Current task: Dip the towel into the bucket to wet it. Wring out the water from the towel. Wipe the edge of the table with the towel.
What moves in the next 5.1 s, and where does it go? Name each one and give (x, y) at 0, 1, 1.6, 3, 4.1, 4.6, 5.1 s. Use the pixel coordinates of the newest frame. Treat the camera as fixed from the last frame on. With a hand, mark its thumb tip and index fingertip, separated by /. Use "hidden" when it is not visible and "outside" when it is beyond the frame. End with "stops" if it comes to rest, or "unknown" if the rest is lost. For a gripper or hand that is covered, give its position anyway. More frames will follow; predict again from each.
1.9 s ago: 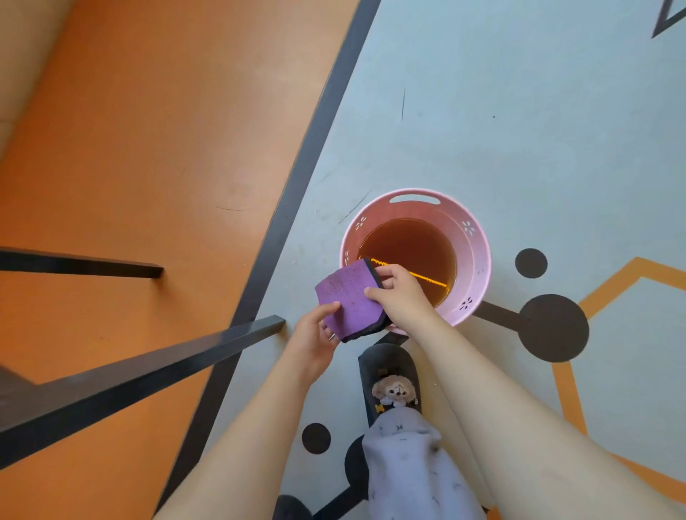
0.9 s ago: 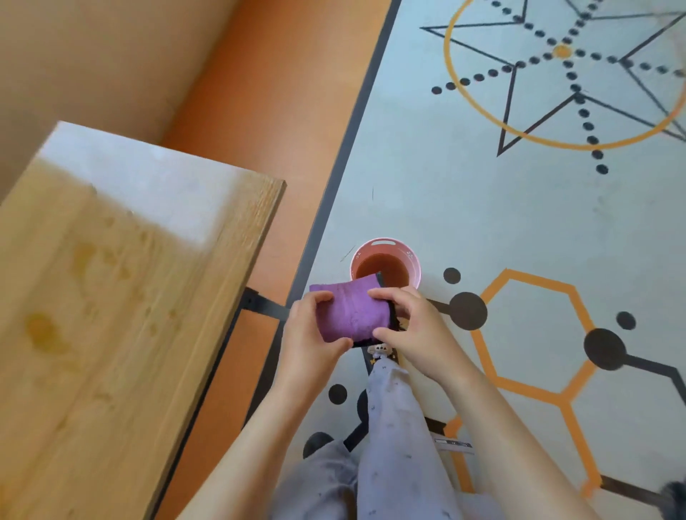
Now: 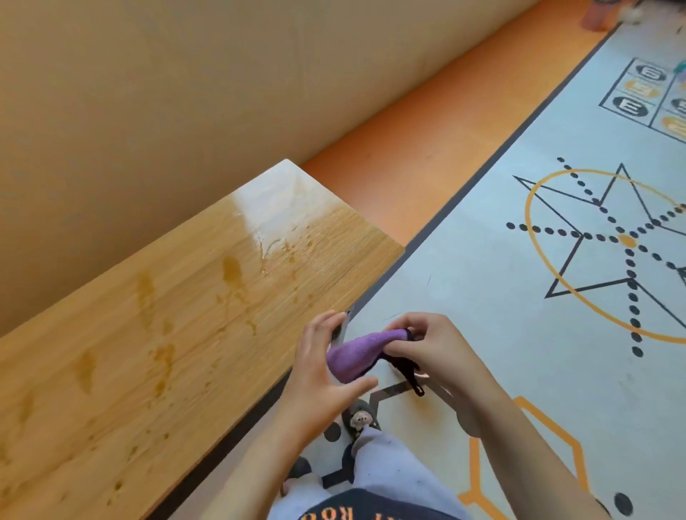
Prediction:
purple and black towel: (367, 354) (300, 341) (267, 341) outside outside outside outside
left hand: (378, 378)/(355, 319) (291, 340)/(284, 336) (267, 341)/(260, 345) outside outside outside outside
right hand: (389, 347)/(381, 341) (310, 332)/(328, 326) (272, 335)/(285, 332) outside outside outside outside

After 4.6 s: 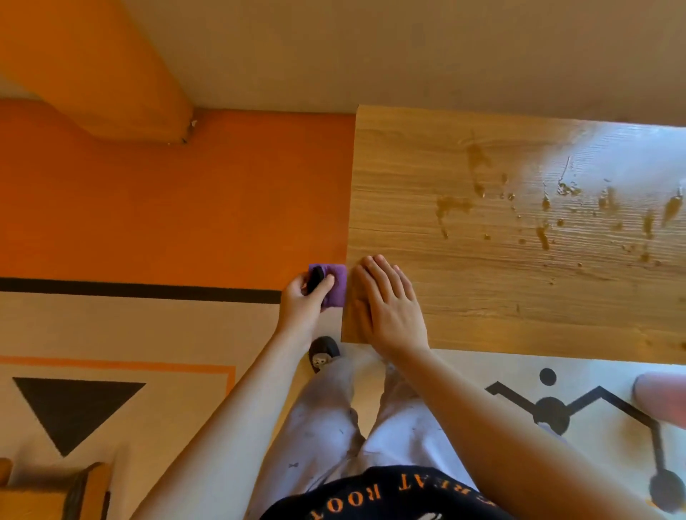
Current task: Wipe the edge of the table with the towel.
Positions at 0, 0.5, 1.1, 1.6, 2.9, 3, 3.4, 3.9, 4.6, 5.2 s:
purple and black towel: (326, 285) (325, 335) (324, 306) (331, 227) (332, 224) (333, 202) (341, 148) (344, 122) (336, 141) (326, 313)
left hand: (331, 277)/(326, 271) (327, 328)/(328, 318) (335, 303)/(331, 292) (342, 222)/(332, 217) (345, 221)/(340, 211) (346, 198)/(339, 190) (352, 147)/(341, 141) (354, 117)/(342, 115) (345, 136)/(335, 134) (334, 309)/(331, 301)
right hand: (359, 297)/(362, 267) (360, 295)/(362, 264) (360, 295)/(364, 264) (360, 295)/(363, 265) (372, 224)/(383, 192) stops

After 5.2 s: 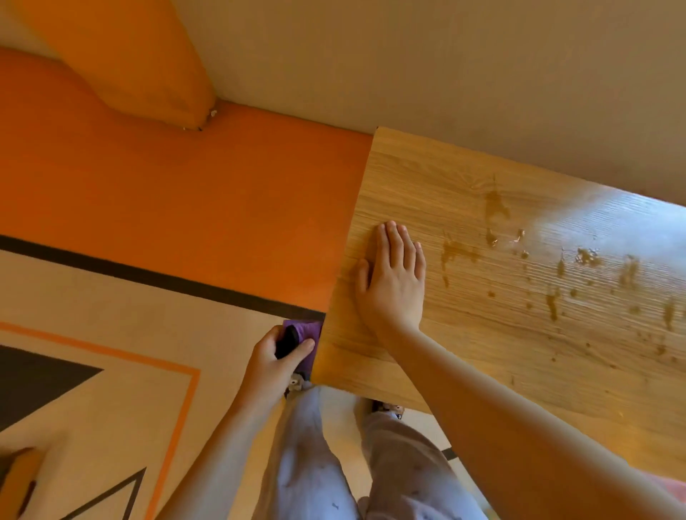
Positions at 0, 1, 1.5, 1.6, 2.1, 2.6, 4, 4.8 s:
purple and black towel: (300, 344) (394, 423) (386, 420) (397, 421) (390, 419) (402, 430) (554, 469) (650, 493)
left hand: (310, 342)/(309, 332) (410, 417)/(399, 405) (392, 405)/(379, 398) (411, 413)/(394, 402) (393, 418)/(383, 409) (385, 426)/(384, 426) (381, 381)/(394, 351) (529, 441)/(554, 403)
right hand: (367, 257)/(387, 224) (410, 371)/(404, 330) (412, 370)/(406, 330) (412, 369)/(406, 329) (443, 459)/(447, 443) (398, 430)/(388, 416) (548, 453)/(558, 460) (648, 477)/(648, 484)

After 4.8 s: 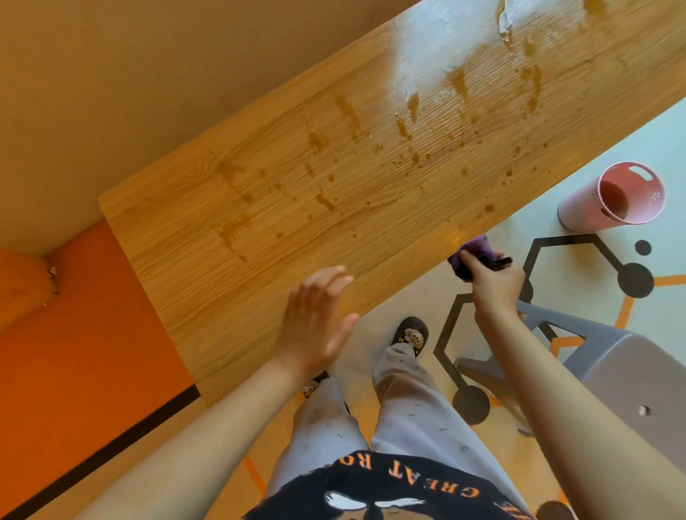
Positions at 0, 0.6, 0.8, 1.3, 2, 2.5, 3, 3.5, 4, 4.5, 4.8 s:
purple and black towel: (474, 258) (546, 207) (521, 225) (577, 188) (615, 160) (624, 154) (650, 137) outside outside outside outside
left hand: (356, 315)/(349, 277) (424, 253)/(427, 233) (425, 252)/(429, 231) (425, 253)/(427, 232) (429, 255)/(424, 232) (594, 140)/(600, 112) (615, 125)/(613, 110) (626, 124)/(612, 107) (643, 114)/(611, 104) (622, 129)/(609, 105) (625, 128)/(608, 105)
right hand: (463, 250)/(472, 253) (532, 200)/(545, 200) (507, 224)/(517, 228) (564, 183)/(576, 182) (606, 152)/(614, 154) (612, 149)/(620, 150) (640, 131)/(645, 136) outside outside outside outside

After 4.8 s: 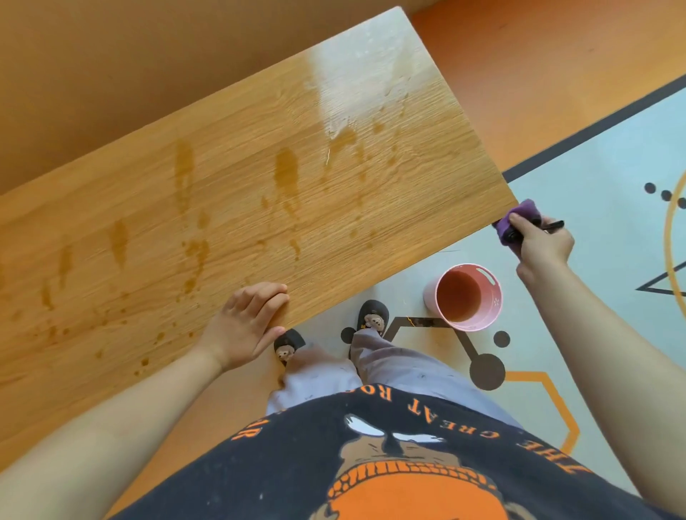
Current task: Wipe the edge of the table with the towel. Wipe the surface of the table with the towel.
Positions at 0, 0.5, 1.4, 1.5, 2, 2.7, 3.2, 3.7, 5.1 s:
purple and black towel: (519, 223) (540, 205) (512, 160) (526, 180) (487, 120) (473, 98) (495, 134) (463, 88) (439, 46)
left hand: (283, 324)/(282, 292) (401, 258)/(394, 226) (446, 226)/(436, 195) (445, 226)/(435, 195) (443, 226)/(435, 194) (445, 225)/(434, 194) (447, 224)/(435, 192) (450, 219)/(435, 197) (308, 78)/(286, 64)
right hand: (510, 216)/(529, 218) (534, 196)/(537, 190) (503, 159)/(504, 160) (515, 179)/(520, 181) (475, 118)/(476, 119) (461, 96)/(461, 97) (484, 132)/(478, 131) (454, 83)/(455, 87) (430, 42)/(428, 47)

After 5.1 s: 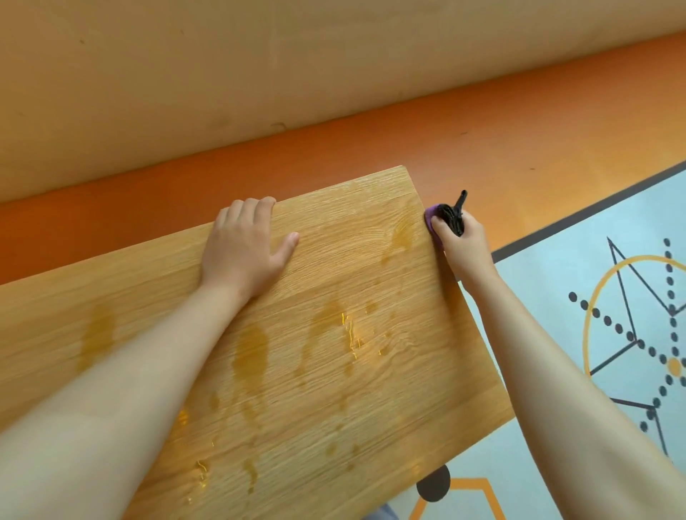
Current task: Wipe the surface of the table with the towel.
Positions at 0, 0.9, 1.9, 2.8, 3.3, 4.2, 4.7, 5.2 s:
purple and black towel: (444, 221) (391, 154) (272, 186) (245, 198) (92, 237) (228, 203) (95, 247) outside
left hand: (294, 233)/(266, 204) (296, 232)/(269, 206) (292, 231)/(261, 205) (48, 275)/(31, 299) (49, 272)/(36, 287) (52, 271)/(35, 291) (17, 282)/(15, 276) outside
right hand: (435, 215)/(431, 216) (385, 165)/(380, 163) (267, 201)/(261, 197) (232, 211)/(231, 209) (80, 249)/(80, 250) (214, 208)/(212, 201) (80, 252)/(88, 246) outside

